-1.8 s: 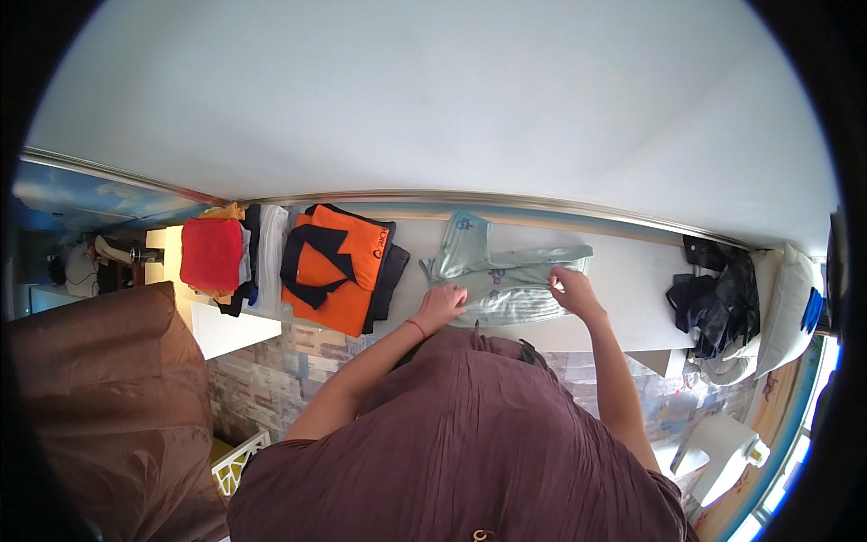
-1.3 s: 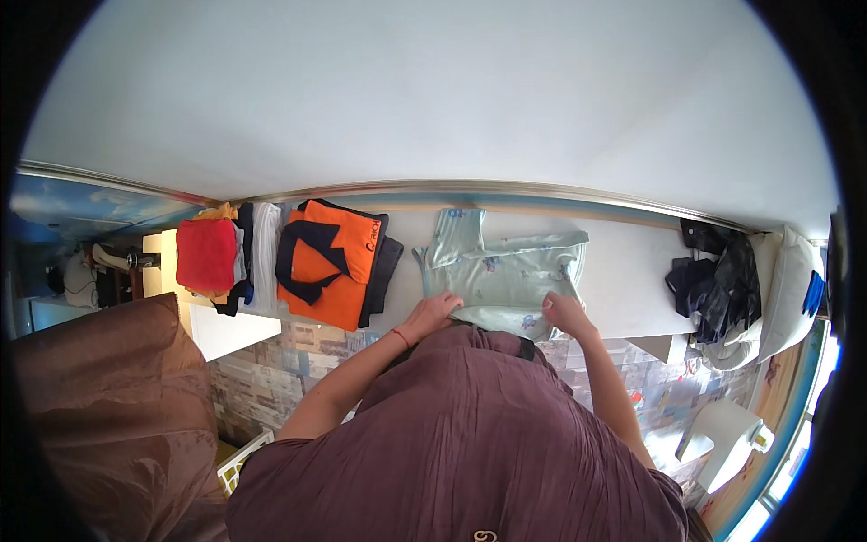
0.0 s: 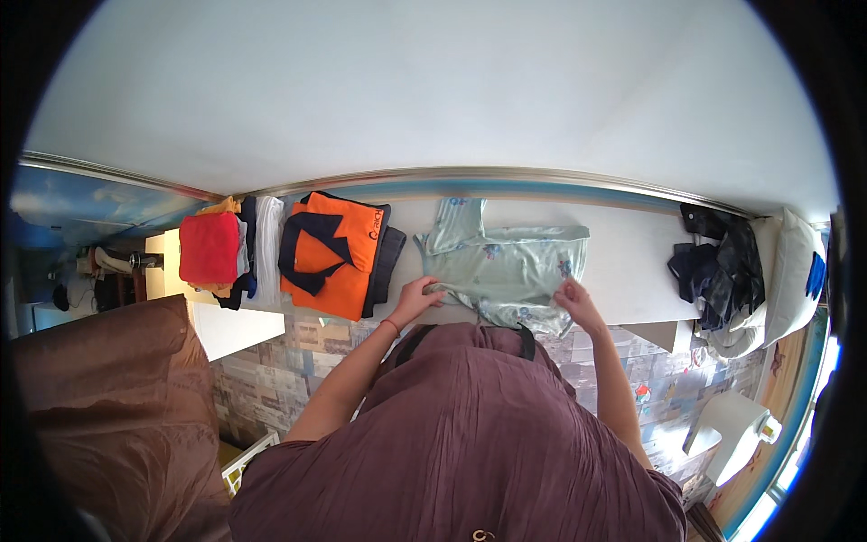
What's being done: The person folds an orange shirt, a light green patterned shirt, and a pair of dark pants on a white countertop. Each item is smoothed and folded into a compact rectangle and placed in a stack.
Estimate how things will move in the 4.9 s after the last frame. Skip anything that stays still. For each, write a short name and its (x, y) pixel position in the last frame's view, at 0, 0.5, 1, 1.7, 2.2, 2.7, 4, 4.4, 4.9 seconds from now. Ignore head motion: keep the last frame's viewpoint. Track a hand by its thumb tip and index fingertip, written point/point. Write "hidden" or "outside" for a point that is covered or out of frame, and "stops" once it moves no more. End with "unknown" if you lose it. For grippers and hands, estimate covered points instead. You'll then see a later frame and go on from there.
light green patterned shirt: (501, 268) (502, 267) (501, 270) (498, 264) (505, 257) (507, 269) (519, 255) (531, 249) (548, 273)
left hand: (444, 290)/(440, 283) (440, 289)/(436, 284) (438, 299)/(442, 282) (442, 271)/(435, 266) (445, 255)/(439, 251) (441, 272)/(428, 276) (472, 234)/(466, 234) (471, 236)/(475, 231) (489, 236)/(489, 234)
right hand: (554, 296)/(558, 292) (527, 315)/(532, 313) (538, 307)/(539, 305) (562, 244)/(553, 231) (549, 215)/(542, 219) (589, 232)/(576, 243) (572, 250)/(582, 250) (636, 256)/(648, 258) (647, 266)/(663, 261)

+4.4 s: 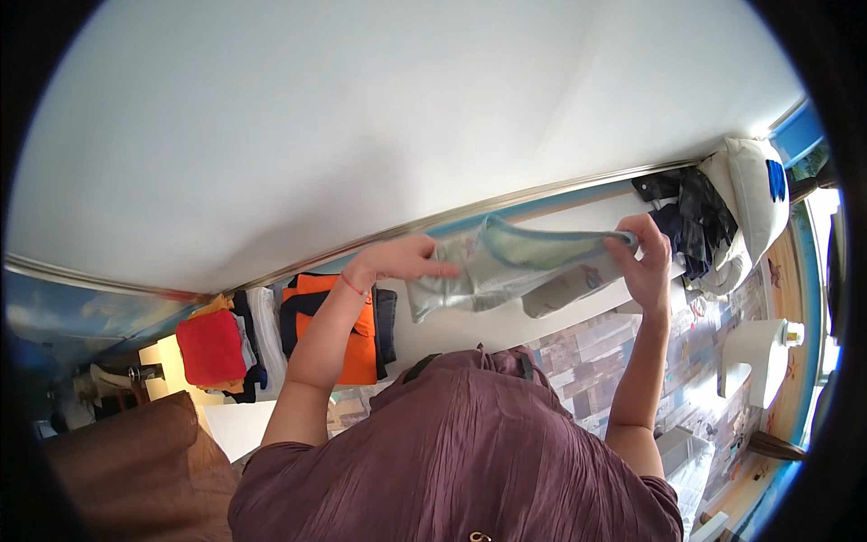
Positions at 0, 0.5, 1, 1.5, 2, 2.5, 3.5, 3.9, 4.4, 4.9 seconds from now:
light green patterned shirt: (515, 267) (536, 282) (552, 297) (534, 324) (554, 301) (547, 290) (521, 252) (501, 320) (488, 305) (489, 311)
left hand: (459, 273)/(460, 269) (476, 266)/(476, 265) (473, 289)/(454, 291) (448, 289)/(441, 298) (420, 275)/(421, 281) (428, 243)/(430, 255) (447, 239)/(453, 248) (487, 365)/(481, 369) (437, 300)/(425, 306) (465, 341)/(452, 351)
right hand: (605, 238)/(616, 235) (617, 243)/(629, 233) (622, 258)/(626, 257) (632, 248)/(637, 251) (640, 255)/(640, 249) (630, 240)/(632, 237) (588, 243)/(593, 228) (556, 364)/(556, 354) (522, 275)/(531, 256) (523, 305)/(533, 300)

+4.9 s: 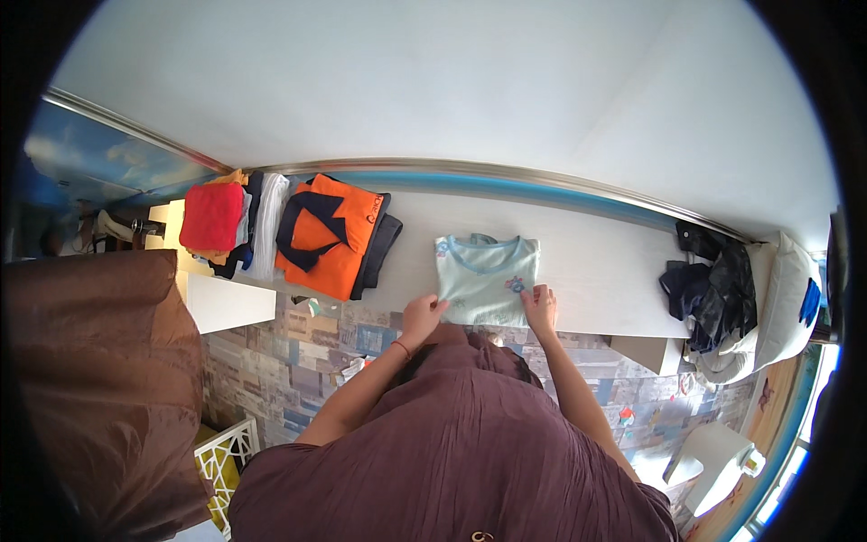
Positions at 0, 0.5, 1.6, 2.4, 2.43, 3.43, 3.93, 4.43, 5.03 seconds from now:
light green patterned shirt: (486, 282) (487, 280) (317, 242) (317, 231) stops
navy pants with side stripe: (683, 287) (683, 287) (683, 287) (683, 287) (683, 287) (683, 287) (683, 287) (660, 278) (596, 279)
left hand: (450, 299)/(436, 304) (448, 249)/(437, 250) (315, 278)/(323, 270) (320, 266)/(298, 246) (331, 264)/(310, 240) (342, 206)/(327, 184) (522, 267)/(526, 264) (585, 263)/(585, 282) (529, 232)/(531, 227)
right hand: (522, 292)/(534, 291) (520, 281)/(531, 285) (353, 201)/(361, 192) (357, 225)/(353, 198) (355, 230)/(351, 203) (509, 280)/(520, 269) (663, 300)/(681, 296) (599, 292)/(607, 287) (663, 326)/(643, 337)

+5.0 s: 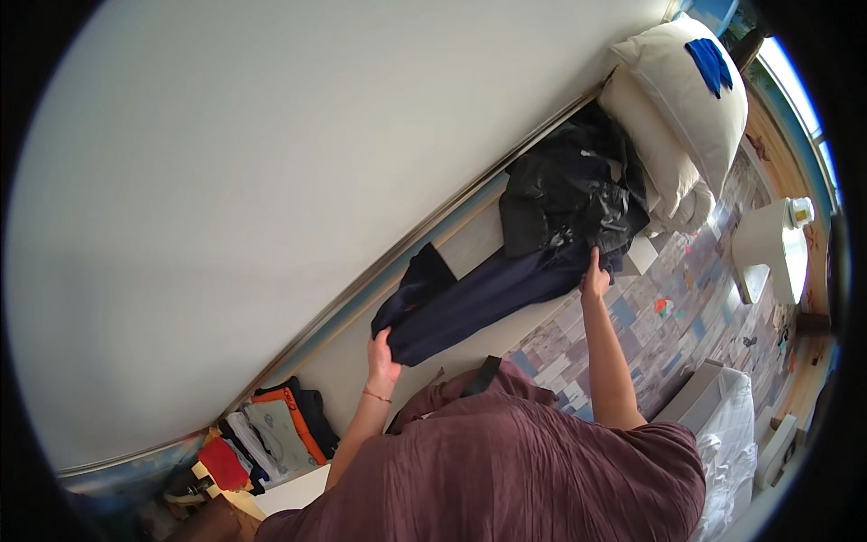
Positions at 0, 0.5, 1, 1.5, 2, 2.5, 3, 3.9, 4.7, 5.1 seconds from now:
navy pants with side stripe: (481, 294) (441, 333) (454, 317) (454, 317) (461, 306) (467, 317) (447, 321) (455, 322) (427, 365) (423, 363)
black leather jacket: (572, 194) (483, 258) (553, 180) (580, 163) (579, 172) stops
left hand: (388, 325)/(392, 314) (322, 362)/(311, 365) (424, 374)/(426, 342) (417, 364)/(418, 352) (373, 342)/(371, 335) (426, 354)/(418, 354) (438, 323)/(461, 332) (371, 348)/(370, 332) (399, 342)/(386, 326) (360, 345)/(360, 345)
right hand: (593, 248)/(587, 271) (534, 242)/(537, 248) (600, 157)/(592, 159) (577, 210)/(600, 201) (510, 293)/(526, 291) (510, 338)/(517, 329) (499, 290)/(457, 295) (524, 326)/(547, 294) (446, 382)/(440, 351) (488, 385)/(470, 347)

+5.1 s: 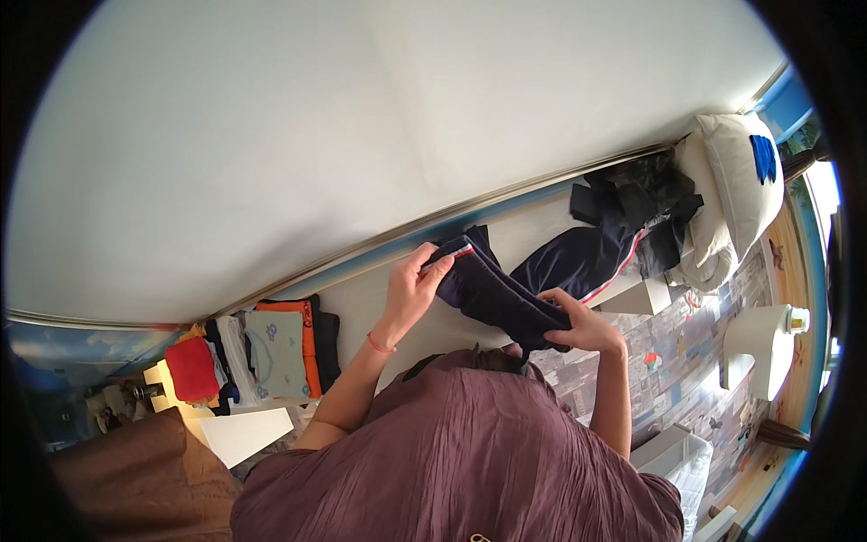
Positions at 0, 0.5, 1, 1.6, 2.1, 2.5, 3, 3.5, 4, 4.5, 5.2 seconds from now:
navy pants with side stripe: (508, 294) (510, 289) (490, 298) (517, 279) (450, 328) (436, 358) (411, 350) (377, 322) (371, 333) (432, 325) (625, 420)
left hand: (452, 258)/(444, 262) (457, 242)/(468, 237) (477, 265)/(506, 269) (434, 336)/(416, 307) (365, 401)/(359, 375) (360, 452)/(353, 427) (287, 427)/(287, 409) (272, 353)/(272, 350) (296, 374)/(286, 347) (418, 406)/(429, 365) (541, 395)/(541, 393)
right hand: (548, 340)/(538, 301) (523, 364)/(509, 352) (487, 305)/(495, 264) (470, 330)/(462, 292) (450, 283)/(452, 282) (392, 263)/(389, 272) (562, 221)/(547, 214) (554, 286)/(557, 278) (410, 343)/(395, 309) (440, 390)/(427, 326) (658, 496)/(683, 454)

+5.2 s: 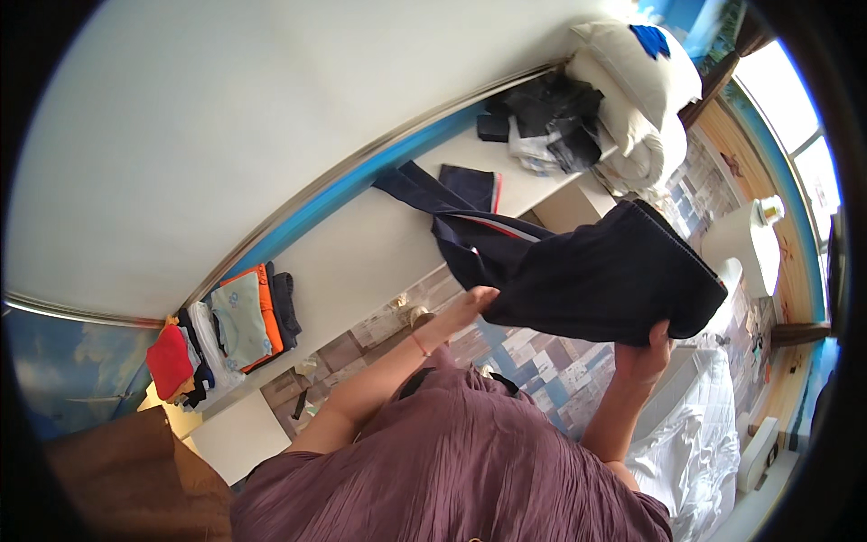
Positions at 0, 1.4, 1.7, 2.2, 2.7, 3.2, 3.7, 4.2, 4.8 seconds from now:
navy pants with side stripe: (583, 278) (675, 360) (674, 351) (536, 283) (375, 210) (394, 211) (403, 202) (403, 202) (400, 251)
left hand: (494, 295)/(497, 299) (522, 297)/(516, 284) (480, 273)/(478, 272) (359, 273)/(357, 268) (236, 177)/(236, 177) (426, 238)/(424, 215) (416, 259)/(414, 232) (415, 269)/(400, 247) (356, 351)/(347, 356)
right hand: (656, 330)/(662, 282) (718, 360)/(730, 341) (725, 336)/(731, 318) (645, 274)/(638, 244) (515, 130)/(495, 121) (509, 178)/(513, 180) (530, 178)/(543, 170) (460, 199)/(452, 179) (433, 200)/(422, 190)

